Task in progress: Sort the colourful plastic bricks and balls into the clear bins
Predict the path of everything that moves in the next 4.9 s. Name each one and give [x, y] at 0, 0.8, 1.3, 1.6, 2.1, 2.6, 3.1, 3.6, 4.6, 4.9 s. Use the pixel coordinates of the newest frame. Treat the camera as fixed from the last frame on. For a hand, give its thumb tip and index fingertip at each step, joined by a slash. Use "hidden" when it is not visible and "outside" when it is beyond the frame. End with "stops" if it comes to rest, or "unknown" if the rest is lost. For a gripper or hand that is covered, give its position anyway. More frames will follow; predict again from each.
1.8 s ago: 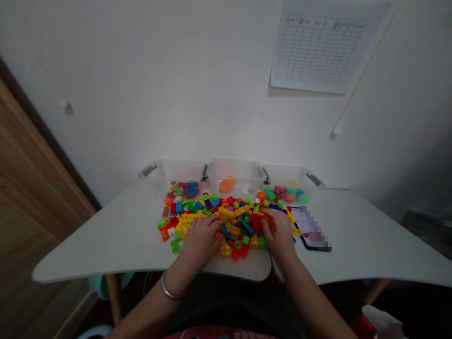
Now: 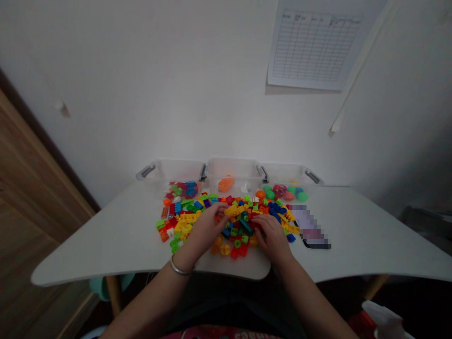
long yellow brick: [231, 211] [217, 171] hidden hidden hidden hidden hidden hidden hidden hidden
long yellow studded brick: hidden [226, 213] [226, 213] [226, 213] [226, 213] [226, 213] [227, 208] [219, 208] [177, 173] [176, 175]
left hand: [227, 217]/[228, 210] [214, 175]/[213, 170] [220, 180]/[220, 177] [220, 182]/[223, 175] [222, 200]/[227, 194] [218, 209]/[220, 208] [217, 207]/[219, 208] [220, 203]/[218, 200] [172, 177]/[171, 179] [174, 178]/[171, 179]

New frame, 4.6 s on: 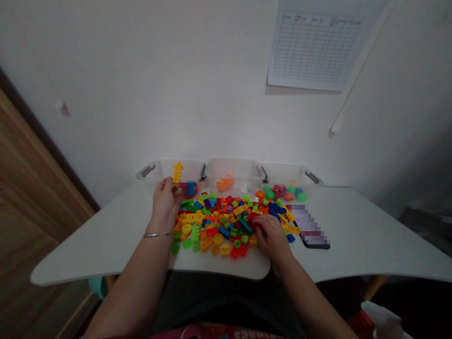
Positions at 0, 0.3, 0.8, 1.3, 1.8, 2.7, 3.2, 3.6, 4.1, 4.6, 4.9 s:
long yellow studded brick: [177, 172] [176, 175] [178, 186] [178, 186] [178, 186] [178, 186] [178, 186] [178, 186] hidden hidden hidden
cluster of yellow bricks: [191, 218] [191, 218] [191, 218] [191, 218] [191, 218] [196, 218] [196, 201] [194, 200] [175, 173] [186, 174] [184, 177]
left hand: [172, 176]/[171, 179] [174, 178]/[171, 178] [180, 182]/[176, 181] [196, 215]/[198, 210] [193, 223]/[196, 219] [191, 221]/[194, 222] [196, 207]/[198, 204] [195, 203]/[192, 200] [183, 178]/[169, 170] [184, 179]/[187, 170] [188, 184]/[187, 174]

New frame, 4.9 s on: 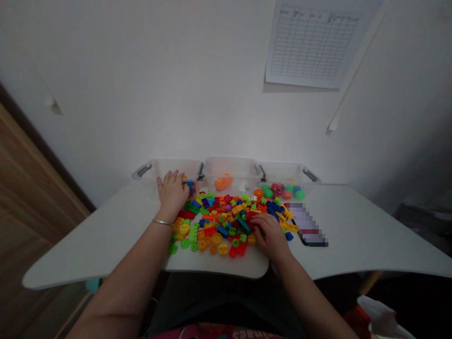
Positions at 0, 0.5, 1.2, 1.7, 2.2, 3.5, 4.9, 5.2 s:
cluster of yellow bricks: [180, 176] [177, 181] [173, 189] stops
small yellow plastic piece: hidden hidden hidden hidden [213, 219] [230, 226] hidden hidden
left hand: [185, 184]/[184, 174] [188, 186]/[190, 176] [203, 221]/[205, 221] [205, 221]/[206, 221] [212, 221]/[212, 220] [218, 236]/[221, 229] [211, 232]/[210, 225] [210, 232]/[210, 225]
right hand: [257, 227]/[250, 224] [256, 227]/[249, 224] [256, 227]/[249, 224] [256, 228]/[249, 224] [256, 227]/[249, 224] [239, 231]/[233, 228] [279, 183]/[276, 183] [286, 180]/[280, 178]

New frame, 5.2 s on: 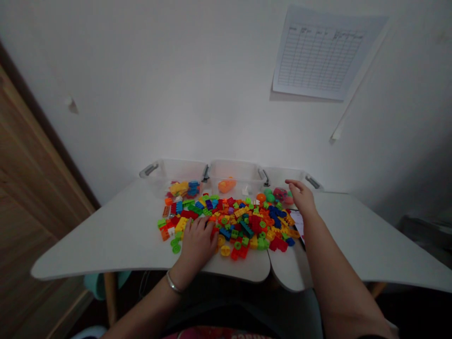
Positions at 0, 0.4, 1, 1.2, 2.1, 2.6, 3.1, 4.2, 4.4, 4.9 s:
large red brick: [255, 223] [255, 223] [255, 223] [255, 223] [257, 220] [257, 217] [234, 219] [199, 179] [189, 171] [193, 173]
left hand: [215, 232]/[215, 225] [215, 231]/[215, 225] [215, 231]/[215, 225] [216, 231]/[215, 225] [216, 231]/[215, 224] [223, 225]/[221, 213] [236, 218]/[236, 207] [200, 184]/[191, 174] [191, 180]/[187, 166] [197, 183]/[195, 172]
right hand: [289, 184]/[284, 183] [276, 201]/[273, 198] [256, 235]/[254, 213] [256, 235]/[254, 214] [257, 229]/[259, 208] [254, 229]/[258, 209] [243, 238]/[236, 219] [264, 227]/[258, 220] stops

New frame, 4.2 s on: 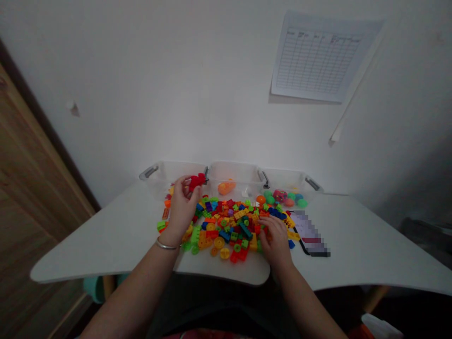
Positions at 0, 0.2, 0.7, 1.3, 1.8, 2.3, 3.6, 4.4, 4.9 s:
large red brick: [198, 181] [188, 173] [192, 175] hidden hidden hidden hidden hidden hidden
small light blue plastic piece: [214, 204] [214, 204] [214, 204] [214, 204] [214, 204] [214, 204] [222, 205] [233, 226] [240, 220]
left hand: [199, 186]/[191, 177] [190, 182]/[187, 168] [196, 185]/[194, 174] [200, 189]/[194, 174] [212, 202]/[218, 198] [213, 206]/[218, 200] [221, 207]/[219, 205] [229, 232]/[230, 225] [221, 235]/[223, 222]
right hand: [263, 229]/[258, 222] [264, 230]/[258, 223] [265, 230]/[258, 223] [265, 230]/[258, 224] [265, 230]/[258, 224] [266, 229]/[259, 223] [263, 229]/[256, 223] [238, 229]/[236, 226] [244, 223]/[244, 222]

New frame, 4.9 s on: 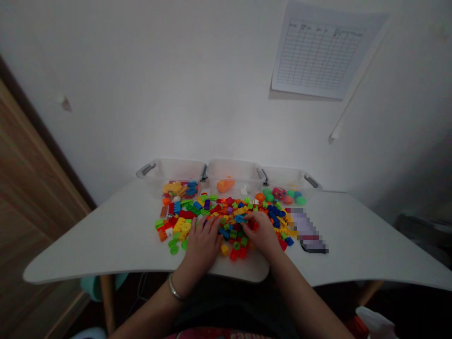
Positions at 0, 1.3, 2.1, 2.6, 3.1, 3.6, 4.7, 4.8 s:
small light blue plastic piece: [240, 219] [286, 183] hidden hidden hidden hidden hidden hidden
left hand: [220, 235]/[222, 220] [216, 235]/[221, 226] [217, 236]/[222, 228] stops
right hand: [244, 222]/[244, 221] [289, 186]/[291, 186] [289, 189]/[289, 183] [267, 217]/[264, 211] [262, 226]/[260, 220] [264, 225]/[262, 220] [265, 226]/[260, 223] [264, 226]/[261, 225]

